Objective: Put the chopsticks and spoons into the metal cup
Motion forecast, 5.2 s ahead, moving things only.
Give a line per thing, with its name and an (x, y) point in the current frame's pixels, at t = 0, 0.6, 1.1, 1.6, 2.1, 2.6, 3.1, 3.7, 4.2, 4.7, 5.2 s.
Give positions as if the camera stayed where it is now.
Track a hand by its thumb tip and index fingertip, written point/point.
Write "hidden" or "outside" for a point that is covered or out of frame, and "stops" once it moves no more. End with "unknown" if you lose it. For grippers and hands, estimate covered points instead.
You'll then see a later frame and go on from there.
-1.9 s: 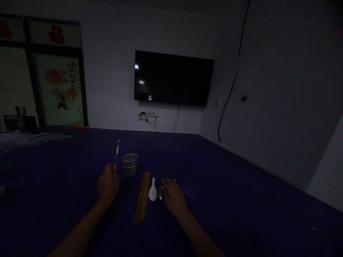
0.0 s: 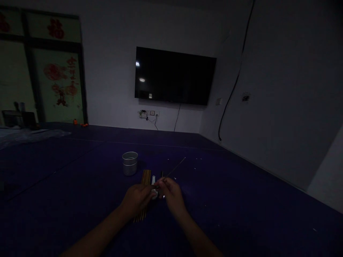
long metal spoon: (167, 176) (174, 182) (171, 185) stops
metal cup: (130, 163) (130, 163) (130, 163) (130, 163) (130, 163) (130, 163) (130, 163) (131, 163) (128, 164) (156, 178) (172, 175)
left hand: (153, 193)/(156, 188) (148, 187)/(148, 187) (147, 187)/(148, 188) (147, 187)/(147, 188) (147, 185)/(148, 188) (147, 187)/(148, 187) (147, 186)/(147, 188) (130, 170)/(132, 158) (128, 168)/(130, 168) (148, 190)/(153, 187) (149, 171)/(150, 166)
right hand: (160, 181)/(157, 186) (173, 180)/(171, 180) (171, 186)/(168, 189) (170, 188)/(168, 192) (170, 189)/(168, 192) (170, 189)/(167, 192) (169, 189)/(167, 192) (168, 185)/(164, 186) (168, 183)/(164, 182) (157, 190)/(164, 167) unknown

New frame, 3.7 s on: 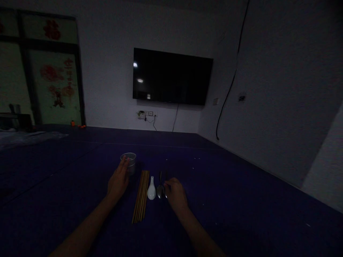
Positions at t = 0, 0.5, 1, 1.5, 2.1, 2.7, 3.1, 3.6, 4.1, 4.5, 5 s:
metal cup: (129, 163) (126, 165) (154, 179) (170, 175) (185, 173) (185, 174) stops
left hand: (127, 171)/(130, 159) (126, 169)/(128, 169) (146, 190)/(151, 187) (147, 171)/(148, 167) (136, 180)/(135, 186) (140, 182)/(137, 189) stops
right hand: (166, 185)/(162, 186) (166, 183)/(162, 182) (155, 190)/(162, 168) unknown

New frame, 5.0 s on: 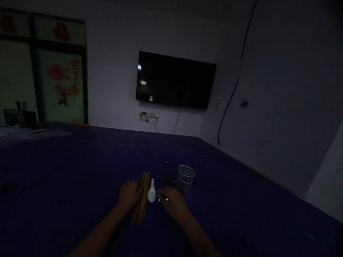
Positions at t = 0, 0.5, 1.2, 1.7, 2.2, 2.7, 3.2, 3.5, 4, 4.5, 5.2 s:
pair of wooden chopsticks: (138, 198) (137, 196) (138, 196) (135, 196) (135, 196) (135, 197) (135, 197) (134, 197) (134, 197) (144, 189) (168, 184)
left hand: (141, 186)/(137, 192) (139, 186)/(141, 187) (140, 187)/(142, 188) (138, 186)/(140, 187) (138, 186)/(135, 189) (139, 188)/(135, 192) (139, 189)/(135, 192) (139, 190)/(135, 193) (138, 188)/(135, 193) (146, 178)/(145, 186) (164, 197)/(164, 197)
right hand: (159, 197)/(155, 197) (159, 196)/(156, 197) (159, 196)/(155, 196) (159, 196)/(155, 195) (159, 196)/(155, 195) (159, 196)/(155, 196) (159, 196)/(155, 196) (159, 196)/(155, 197) (160, 197)/(156, 197) (157, 186)/(154, 198) (168, 180)/(162, 188)

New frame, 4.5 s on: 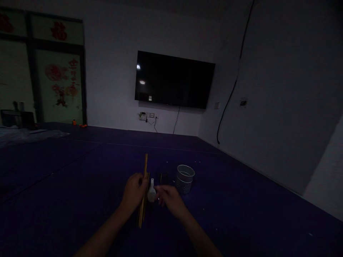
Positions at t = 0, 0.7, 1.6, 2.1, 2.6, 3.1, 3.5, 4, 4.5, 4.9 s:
pair of wooden chopsticks: (144, 189) (168, 184) (169, 184) (169, 183) (224, 177) (204, 169) (199, 169) stops
left hand: (145, 178)/(145, 186) (164, 197)/(164, 197) (164, 199)/(165, 198) (165, 202)/(167, 200) (160, 194)/(160, 182) (149, 183)/(149, 184) (142, 182)/(142, 184) (143, 184)/(143, 185) stops
right hand: (157, 186)/(153, 198) (167, 180)/(162, 188) (168, 182)/(163, 186) (167, 183)/(163, 188) (217, 173)/(209, 171) (200, 167)/(196, 172) (195, 168)/(193, 176) (193, 169)/(192, 175) (205, 169)/(212, 167) (164, 186)/(161, 190)

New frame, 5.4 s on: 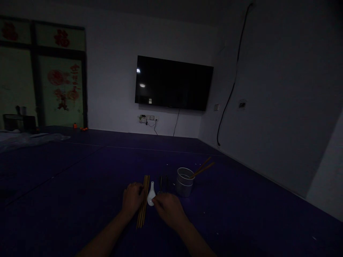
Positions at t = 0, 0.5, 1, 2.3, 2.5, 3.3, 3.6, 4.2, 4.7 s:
left hand: (142, 190)/(144, 188) (143, 191)/(145, 188) (143, 192)/(144, 188) (143, 191)/(140, 194) (143, 191)/(140, 194) (142, 191)/(139, 194) stops

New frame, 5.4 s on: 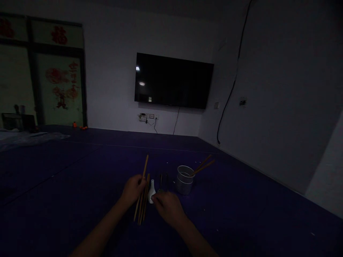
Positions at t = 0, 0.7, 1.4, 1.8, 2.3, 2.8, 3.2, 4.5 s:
pair of wooden chopsticks: (141, 186) (158, 196) (168, 182) (196, 172) (206, 169) (200, 170) (202, 169) hidden
left hand: (145, 179)/(145, 187) (161, 186)/(161, 198) (163, 191)/(162, 201) (151, 181)/(153, 185) (144, 181)/(147, 185) stops
right hand: (153, 198)/(153, 205) (161, 183)/(157, 193) (165, 182)/(164, 190) (192, 173)/(189, 174) (202, 170)/(199, 174) (193, 170)/(192, 176) (196, 169)/(195, 177) unknown

